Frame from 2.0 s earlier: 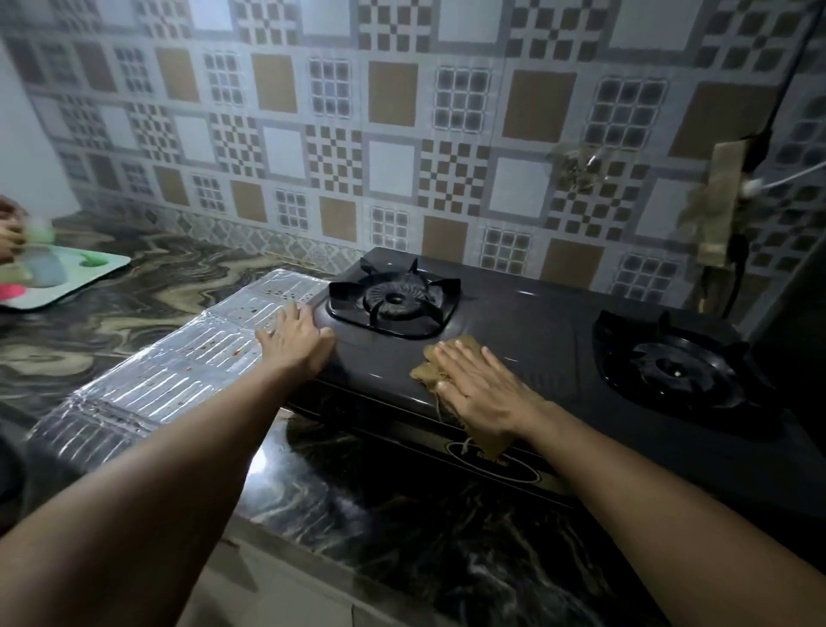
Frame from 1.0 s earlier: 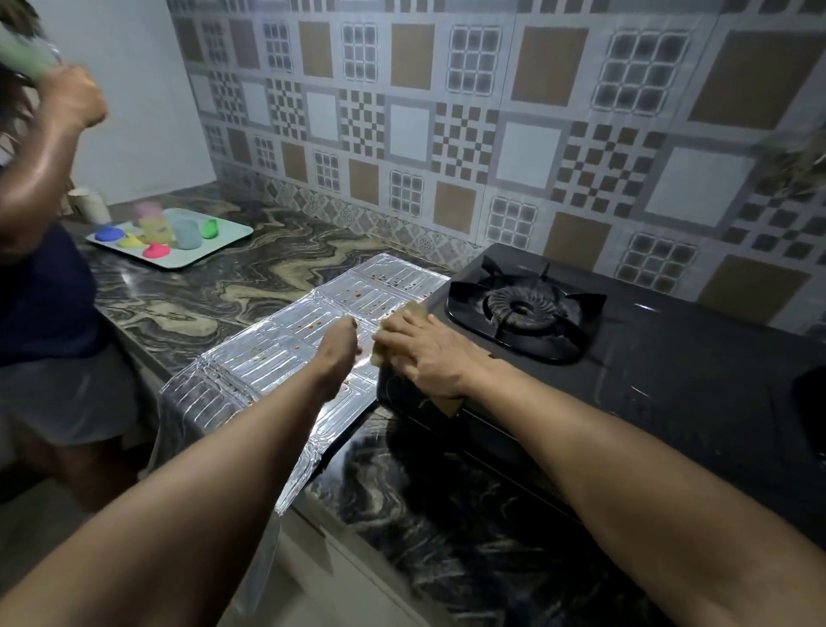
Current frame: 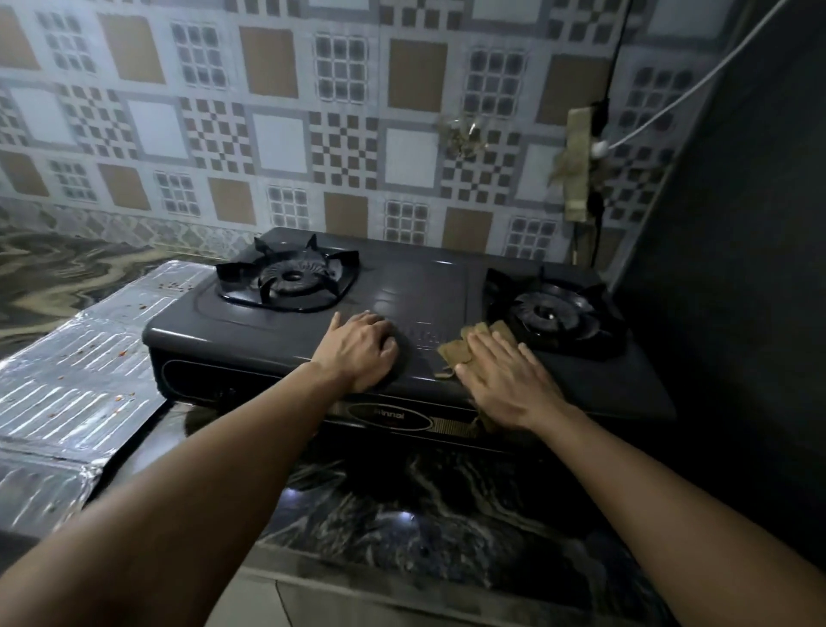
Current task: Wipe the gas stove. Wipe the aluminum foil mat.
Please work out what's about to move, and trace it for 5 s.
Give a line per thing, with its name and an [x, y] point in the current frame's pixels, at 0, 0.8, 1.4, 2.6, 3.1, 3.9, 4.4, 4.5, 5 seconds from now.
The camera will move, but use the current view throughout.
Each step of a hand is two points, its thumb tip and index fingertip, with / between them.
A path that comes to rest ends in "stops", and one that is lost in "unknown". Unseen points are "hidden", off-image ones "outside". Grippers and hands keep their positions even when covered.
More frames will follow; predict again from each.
brown cleaning cloth: [479, 359] [653, 428] [575, 368] [98, 369] [60, 384] [30, 473] [13, 472] outside outside
aluminum foil mat: [71, 388] [71, 388] [71, 388] [71, 388] [71, 388] [80, 416] [42, 434] [39, 430] [21, 438]
left hand: [392, 338]/[394, 338] [430, 339]/[420, 349] [464, 353]/[455, 362] [40, 299]/[64, 337] outside outside outside outside outside
right hand: [460, 365]/[471, 330] [674, 394]/[666, 399] [564, 318]/[568, 344] [144, 287]/[70, 335] [51, 366]/[47, 367] [48, 472]/[40, 452] [44, 471]/[23, 453] [24, 481]/outside outside

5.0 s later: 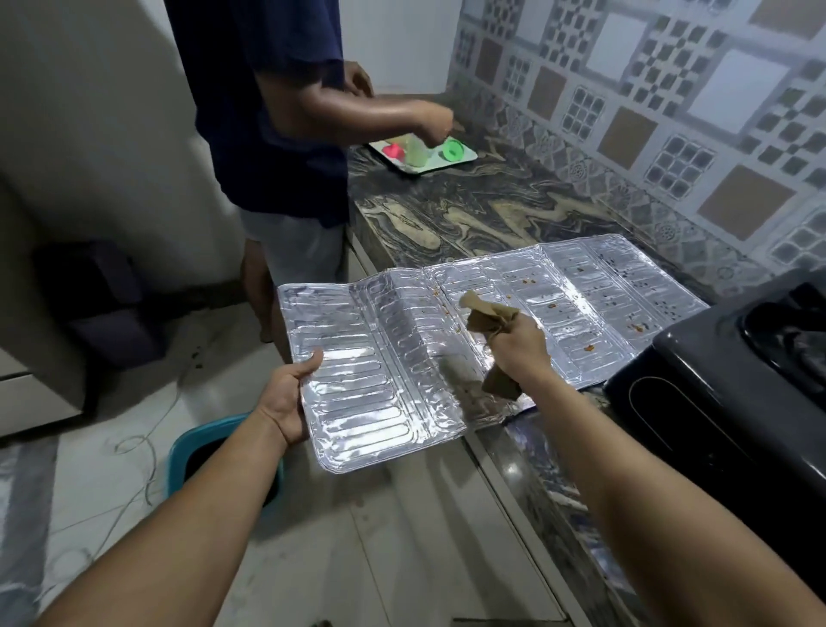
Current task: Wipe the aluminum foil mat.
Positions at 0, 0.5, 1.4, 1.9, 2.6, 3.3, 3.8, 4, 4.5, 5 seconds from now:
brown cleaning cloth: [493, 334] [418, 378] [492, 387] [527, 349] [516, 391] [409, 390] [345, 410] [421, 360] [407, 334] [401, 330]
aluminum foil mat: [483, 334] [478, 337] [483, 342] [481, 343] [490, 338] [492, 339] [498, 339] [502, 340] [505, 343] [503, 347]
left hand: [328, 356]/[354, 365] [314, 347]/[350, 353] [309, 359]/[340, 365] [312, 349]/[353, 358] [313, 352]/[349, 357] [314, 341]/[355, 352] [276, 331]/[351, 359] [291, 317]/[357, 334] [316, 325]/[352, 332] [311, 322]/[342, 326]
right hand: [494, 338]/[478, 309] [420, 382]/[405, 359] [515, 390]/[506, 387] [539, 347]/[518, 346] [518, 373]/[509, 387] [429, 387]/[403, 371] [341, 399]/[325, 391] [431, 350]/[405, 340] [420, 333]/[402, 318] [398, 322]/[387, 316]

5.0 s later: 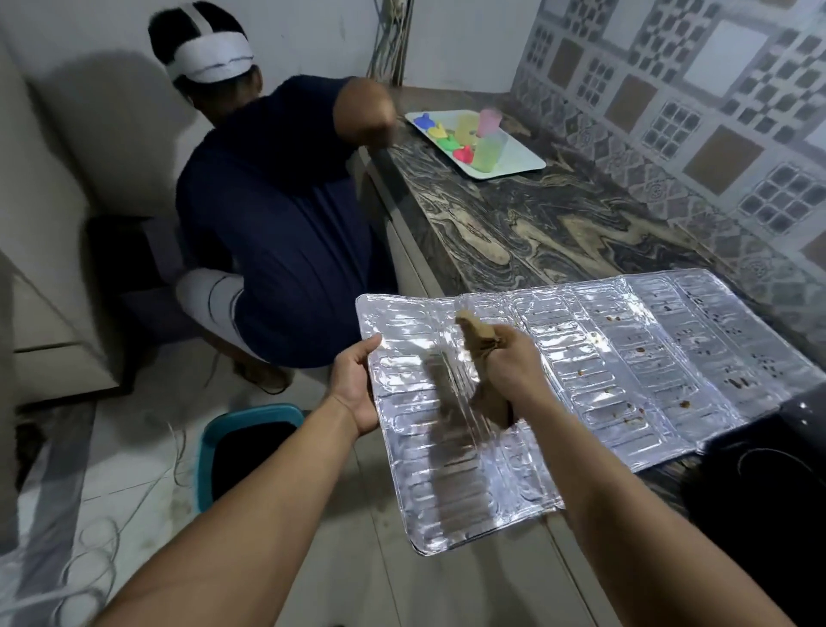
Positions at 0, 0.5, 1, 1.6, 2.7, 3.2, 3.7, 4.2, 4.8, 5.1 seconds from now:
brown cleaning cloth: [483, 359] [433, 367] [456, 368] [492, 308] [401, 330] [395, 341] [460, 359] [536, 476] [583, 394] [577, 379]
left hand: [387, 340]/[416, 347] [389, 343]/[422, 348] [366, 310]/[418, 330] [375, 304]/[417, 322] [358, 293]/[420, 308] [346, 295]/[406, 312] [385, 301]/[427, 324] [379, 310]/[415, 332] [487, 371]/[472, 345] [542, 396]/[517, 338]
right hand: [479, 350]/[469, 343] [449, 373]/[426, 359] [462, 359]/[447, 348] [502, 311]/[495, 297] [412, 330]/[388, 307] [390, 341]/[378, 330] [466, 351]/[442, 339] [539, 451]/[502, 464] [591, 376]/[594, 352] [577, 401]/[563, 368]

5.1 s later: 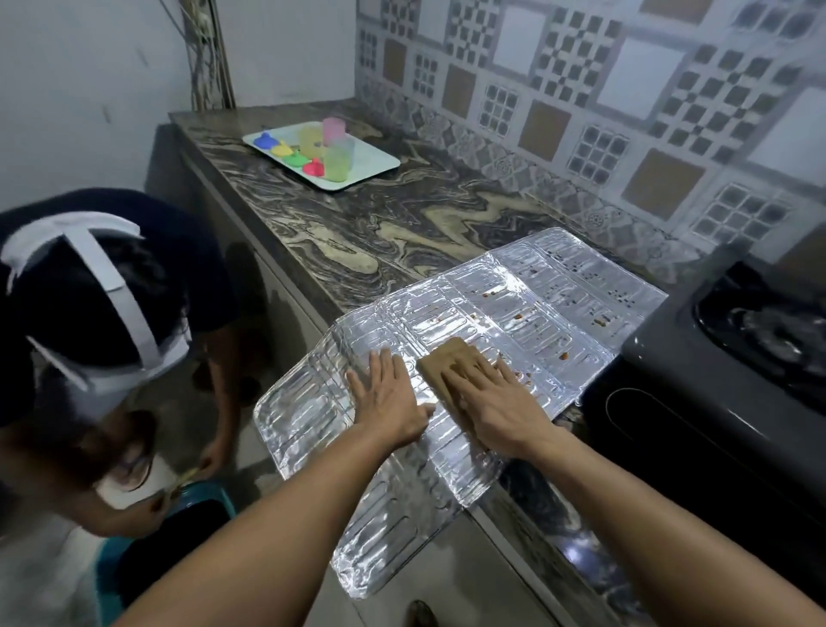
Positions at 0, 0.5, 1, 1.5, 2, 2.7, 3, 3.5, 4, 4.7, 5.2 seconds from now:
brown cleaning cloth: [457, 372] [509, 351] [519, 349] [455, 352] [438, 361] [402, 311] [397, 302] [470, 314] [495, 291] [434, 289] [443, 287]
aluminum foil mat: [460, 368] [460, 368] [457, 356] [454, 351] [457, 357] [471, 351] [469, 349] [467, 361] [468, 351] [476, 345] [478, 349]
left hand: [431, 399]/[394, 347] [436, 406]/[399, 360] [438, 398]/[381, 331] [440, 400]/[384, 331] [430, 404]/[380, 329] [439, 403]/[362, 316] [439, 399]/[361, 315] [436, 378]/[393, 332] [427, 373]/[381, 305] stops
right hand: [460, 396]/[444, 364] [488, 356]/[501, 331] [491, 355]/[501, 328] [445, 380]/[428, 348] [446, 390]/[412, 375] [391, 336]/[374, 311] [388, 328]/[372, 304] [444, 329]/[447, 301] [467, 303]/[481, 272] [417, 309]/[409, 284] [426, 304]/[418, 276]

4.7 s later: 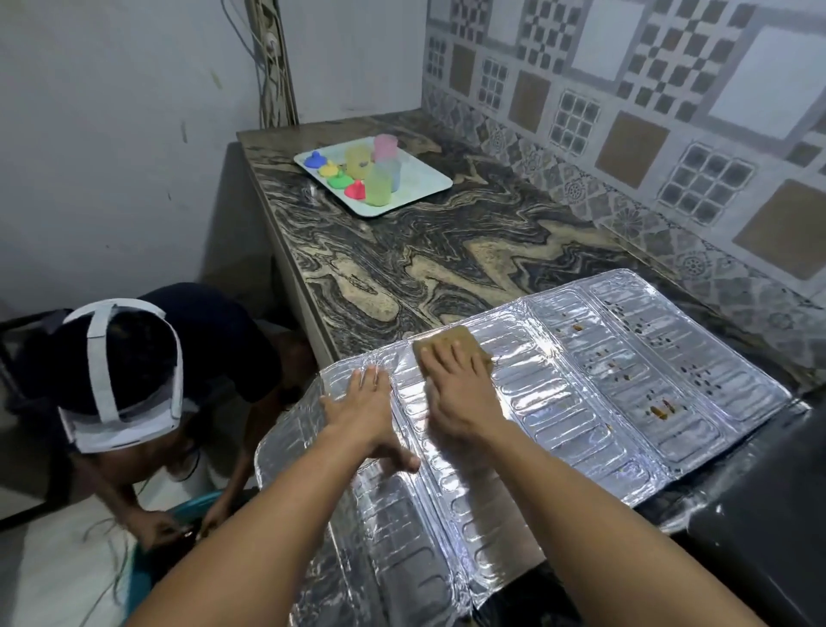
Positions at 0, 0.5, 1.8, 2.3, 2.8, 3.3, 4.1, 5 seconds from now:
brown cleaning cloth: [452, 353] [465, 350] [594, 460] [532, 483] [558, 430] [490, 348] [574, 437] [582, 427]
aluminum foil mat: [497, 429] [499, 436] [467, 445] [450, 437] [449, 444] [453, 446] [450, 442] [432, 448]
left hand: [418, 468]/[382, 364] [417, 470]/[387, 365] [417, 473]/[385, 372] [432, 482]/[422, 373] [430, 485]/[426, 373] [429, 487]/[426, 375] [444, 473]/[419, 394] [444, 439]/[424, 344]
right hand: [427, 376]/[424, 342] [441, 370]/[437, 333] [547, 448]/[576, 417] [484, 471]/[518, 437] [507, 415]/[539, 390] [458, 354]/[464, 324] [530, 425]/[556, 395] [542, 391]/[592, 388]

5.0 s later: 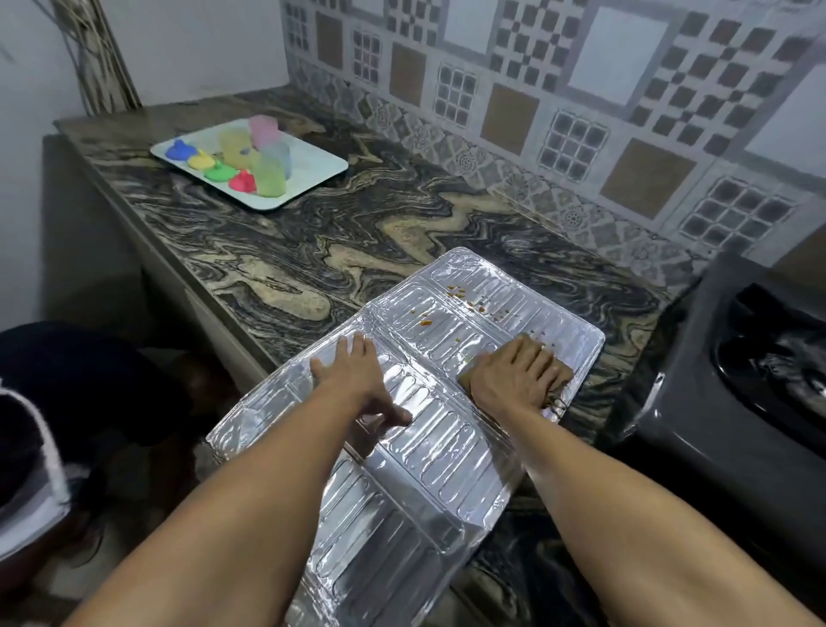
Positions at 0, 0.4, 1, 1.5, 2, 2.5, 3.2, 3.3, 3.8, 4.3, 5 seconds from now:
brown cleaning cloth: [524, 375] [487, 343] [439, 337] [424, 313] [428, 298] [507, 304] [461, 319] [445, 351] [424, 326] [508, 312] [549, 352]
aluminum foil mat: [400, 433] [401, 434] [405, 431] [412, 426] [418, 420] [408, 423] [407, 430] [407, 429] [403, 421] stops
right hand: [486, 352]/[524, 339] [442, 321]/[485, 313] [418, 353]/[439, 299] [400, 298]/[431, 275] [422, 303]/[413, 279] [489, 300]/[515, 288] [472, 298]/[459, 303] [494, 296]/[490, 300] [406, 350]/[402, 319] [476, 307]/[496, 289] [532, 343]/[549, 328]

